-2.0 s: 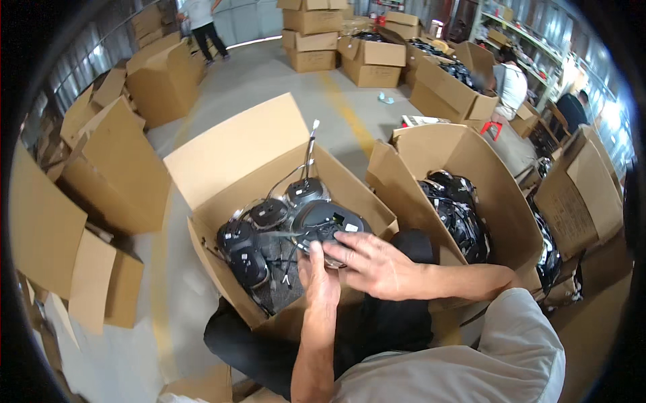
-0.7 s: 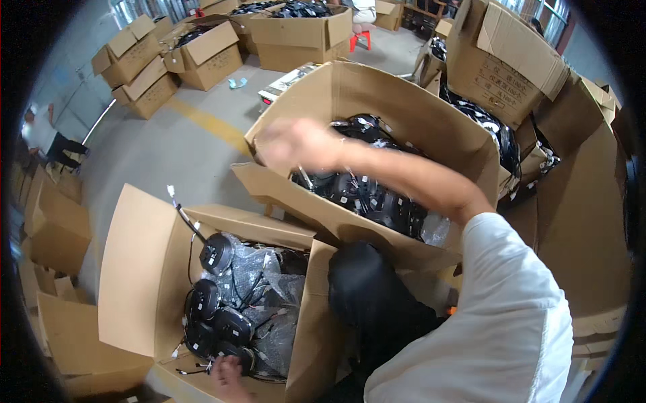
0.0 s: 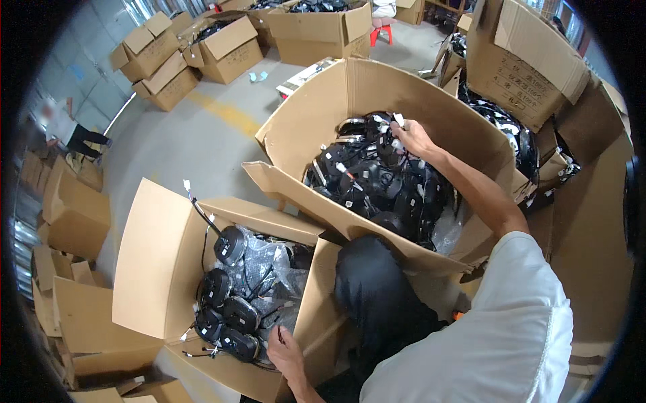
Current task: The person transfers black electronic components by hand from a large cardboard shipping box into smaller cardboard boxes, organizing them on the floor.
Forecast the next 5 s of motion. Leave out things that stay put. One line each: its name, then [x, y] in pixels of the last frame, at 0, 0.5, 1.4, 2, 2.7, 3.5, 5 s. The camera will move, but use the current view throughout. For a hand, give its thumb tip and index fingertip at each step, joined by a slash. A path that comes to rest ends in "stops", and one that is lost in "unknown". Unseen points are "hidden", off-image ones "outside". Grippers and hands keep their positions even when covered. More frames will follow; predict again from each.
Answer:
black oval component with cable: hidden [314, 94] [322, 359] [194, 337] [234, 291] [253, 280] [253, 280]
black oval component with cable: hidden [382, 182] [286, 368] hidden hidden hidden hidden
black oval component with cable: hidden hidden hidden hidden hidden [339, 157] [144, 302]
left hand: [283, 330]/[278, 328] [297, 315]/[274, 306] [268, 348]/[277, 327] [182, 359]/[170, 340] [222, 334]/[210, 327] [310, 329]/[296, 328] outside/[230, 400]
right hand: [388, 126]/[393, 139] [358, 8]/[351, 41] [272, 375]/[273, 364] [187, 352]/[186, 326] [245, 289]/[250, 275] [334, 168]/[342, 151] [136, 284]/[144, 275]

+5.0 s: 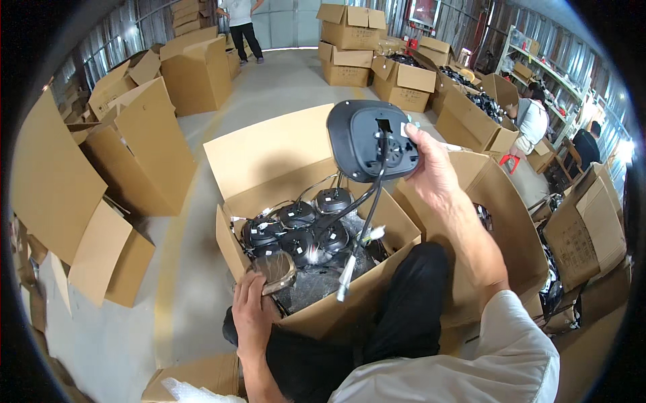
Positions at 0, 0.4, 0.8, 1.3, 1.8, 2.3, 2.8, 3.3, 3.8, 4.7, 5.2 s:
black oval component with cable: [371, 141] [306, 205] [325, 218] [315, 252] [314, 251] [310, 253] [311, 188] [360, 208] [353, 217] stops
black oval component with cable: [273, 272] [270, 246] [289, 239] [283, 235] [282, 238] [281, 236] hidden hidden hidden hidden hidden
left hand: [263, 296]/[263, 278] [283, 275]/[284, 267] [303, 281]/[293, 268] [281, 273]/[284, 264] [300, 286]/[295, 266] [310, 284]/[287, 271] [294, 196]/[303, 186] [351, 224]/[355, 228] [357, 270]/[350, 272] [371, 270]/[370, 267] [386, 271]/[387, 272]
right hand: [406, 130]/[399, 133] [343, 200]/[328, 198] [351, 235]/[327, 225] [346, 261]/[331, 248] [347, 257]/[338, 252] [332, 272]/[329, 278] [347, 189]/[336, 197] [364, 223]/[368, 217] [360, 242]/[359, 237] [371, 239]/[370, 240] [371, 237]/[369, 238]

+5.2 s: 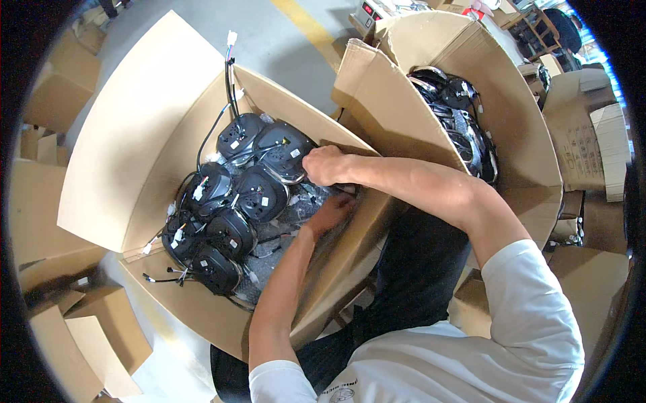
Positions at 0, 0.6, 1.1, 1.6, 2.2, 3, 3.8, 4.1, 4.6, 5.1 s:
black oval component with cable: hidden hidden [488, 151] [442, 144] [474, 164] [226, 318] hidden hidden hidden hidden
black oval component with cable: hidden hidden hidden hidden hidden [272, 266] [259, 286] [262, 290] hidden hidden
left hand: [355, 207]/[356, 205] [294, 188]/[279, 167] [260, 221]/[244, 195] [302, 193]/[293, 165] [429, 186]/[388, 137] [255, 306]/[240, 262] [133, 307]/[124, 304] [152, 282]/[134, 274] [277, 287]/[266, 274] [319, 286]/[298, 273]
right hand: [317, 170]/[316, 169] [297, 163]/[292, 145] [307, 105]/[310, 95] [449, 138]/[459, 143] [449, 158]/[445, 140] [296, 266]/[299, 212] [244, 288]/[251, 265] [259, 298]/[260, 280] [449, 88]/[450, 90] [425, 195]/[433, 183]

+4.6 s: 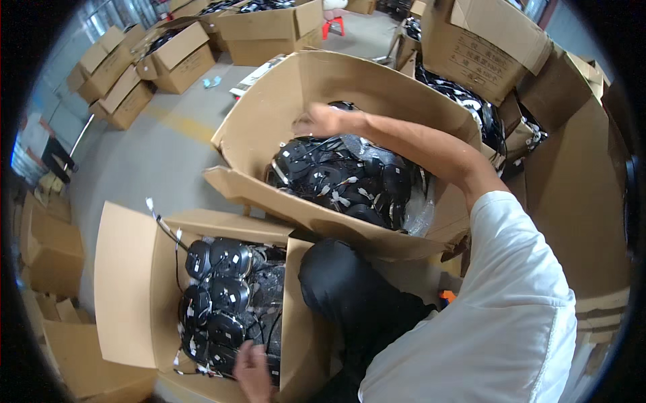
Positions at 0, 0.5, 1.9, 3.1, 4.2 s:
black oval component with cable: hidden hidden outside [220, 372] [262, 334]
left hand: [259, 351]/[251, 345] [297, 339]/[278, 336] [246, 354]/[242, 346] [211, 401]/[202, 381] [286, 350]/[277, 344]
right hand: [293, 140]/[302, 137] [357, 223]/[366, 205] unknown

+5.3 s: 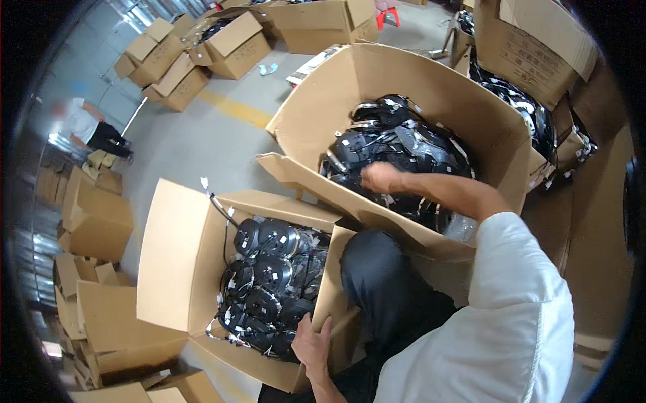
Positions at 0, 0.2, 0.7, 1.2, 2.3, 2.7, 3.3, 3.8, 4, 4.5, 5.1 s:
black oval component with cable: hidden [346, 171] [308, 297] [255, 338] [245, 341] [262, 335] [292, 289] [309, 282] stops
black oval component with cable: hidden [393, 186] [378, 328] [288, 314] [224, 347] [253, 348] hidden hidden hidden hidden hidden
black oval component with cable: hidden hidden hidden hidden hidden hidden hidden hidden [351, 142] [361, 148] [212, 125]
left hand: [329, 322]/[307, 316] [327, 320]/[308, 316] [342, 271]/[284, 257] [266, 329]/[261, 316] [241, 343]/[224, 344] [253, 346]/[256, 326] [233, 339]/[226, 329] [280, 336]/[276, 326] [329, 325]/[320, 313] [318, 257]/[313, 245] [325, 216]/[262, 207]
right hand: [363, 184]/[369, 181] [351, 102]/[352, 106] [173, 61]/[259, 118] [122, 375]/[122, 353] [254, 328]/[258, 318] [242, 334]/[216, 311] [291, 290]/[286, 276] [253, 206]/[260, 206] [352, 130]/[362, 127] [377, 162]/[385, 153] [194, 98]/[191, 103]

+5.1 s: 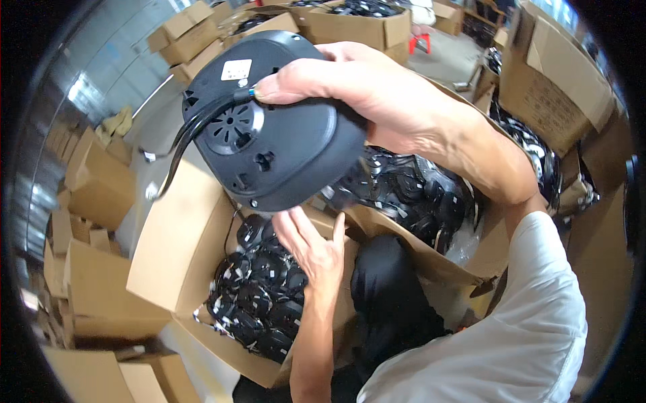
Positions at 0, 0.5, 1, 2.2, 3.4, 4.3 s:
black oval component with cable: [271, 121] [159, 243] [233, 333] [317, 258] [314, 254] [314, 254]
black oval component with cable: [348, 187] [270, 276] hidden hidden hidden hidden
left hand: [337, 223]/[281, 204] [279, 280]/[265, 270] [232, 346]/[230, 319] [311, 276]/[296, 265] [239, 315]/[225, 314] [237, 324]/[223, 318]
right hand: [263, 93]/[250, 95] [164, 243]/[173, 200] [230, 319]/[225, 287] [318, 249]/[315, 247] [257, 210]/[256, 209] [260, 279]/[260, 269]

